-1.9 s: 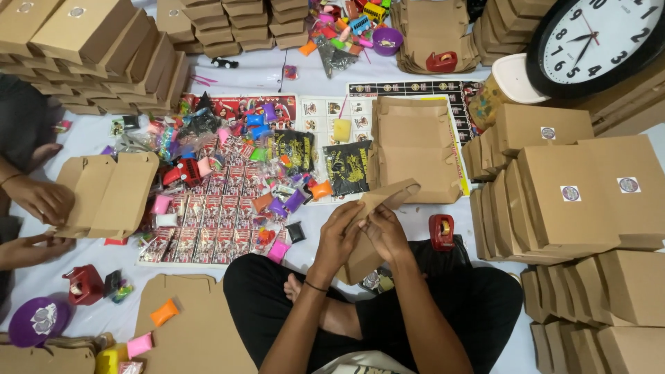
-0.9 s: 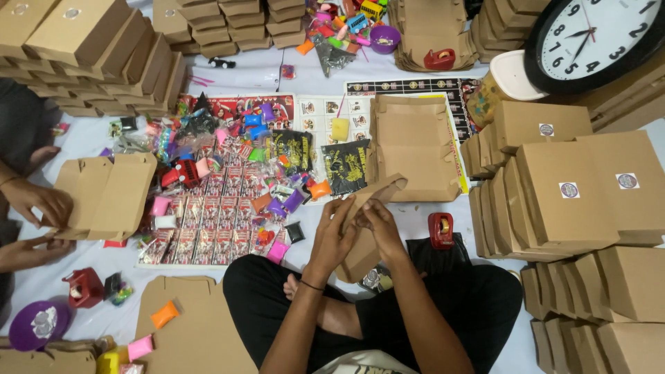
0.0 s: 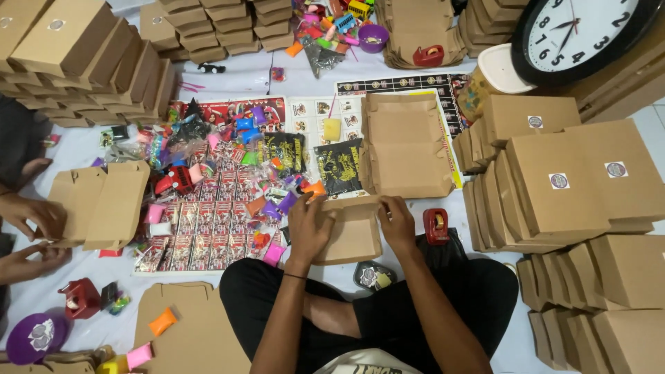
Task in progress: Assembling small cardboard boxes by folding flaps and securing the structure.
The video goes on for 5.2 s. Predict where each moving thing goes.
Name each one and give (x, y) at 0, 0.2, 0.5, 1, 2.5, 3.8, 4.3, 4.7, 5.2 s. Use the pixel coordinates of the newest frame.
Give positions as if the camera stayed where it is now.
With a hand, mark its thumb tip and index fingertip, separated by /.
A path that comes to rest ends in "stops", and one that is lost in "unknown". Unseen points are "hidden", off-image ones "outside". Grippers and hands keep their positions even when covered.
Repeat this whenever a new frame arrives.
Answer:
small brown cardboard box: (348, 229) (348, 230) (347, 228) (349, 225) (367, 226) (348, 228) (349, 229) (350, 229) (338, 229)
left hand: (333, 216)/(326, 199) (324, 205)/(313, 193) (316, 207)/(307, 211) (325, 212)/(310, 202) (324, 213)/(320, 220) (311, 214)/(307, 221) (314, 214)/(309, 222) (312, 212)/(306, 216) (374, 217)/(370, 219)
right hand: (380, 206)/(380, 199) (384, 210)/(382, 203) (384, 210)/(384, 201) (388, 200)/(393, 196) (326, 220)/(325, 225) (383, 204)/(388, 204) (384, 202)/(388, 207) (384, 202)/(388, 205) (379, 208)/(382, 207)

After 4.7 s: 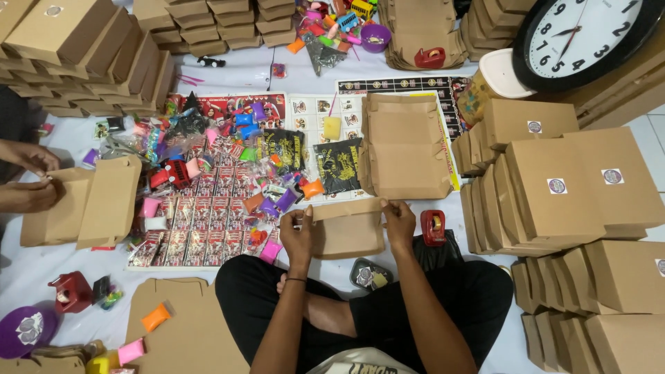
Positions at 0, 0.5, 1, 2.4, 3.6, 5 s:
small brown cardboard box: (348, 229) (336, 228) (334, 225) (332, 224) (330, 219) (331, 218)
left hand: (311, 210)/(305, 214) (373, 216)/(368, 219) (369, 204)/(370, 207) (370, 218)/(370, 218) (371, 213)/(372, 215) (369, 213)/(373, 212)
right hand: (383, 202)/(386, 205) (378, 208)/(380, 207) (377, 213)/(377, 206) stops

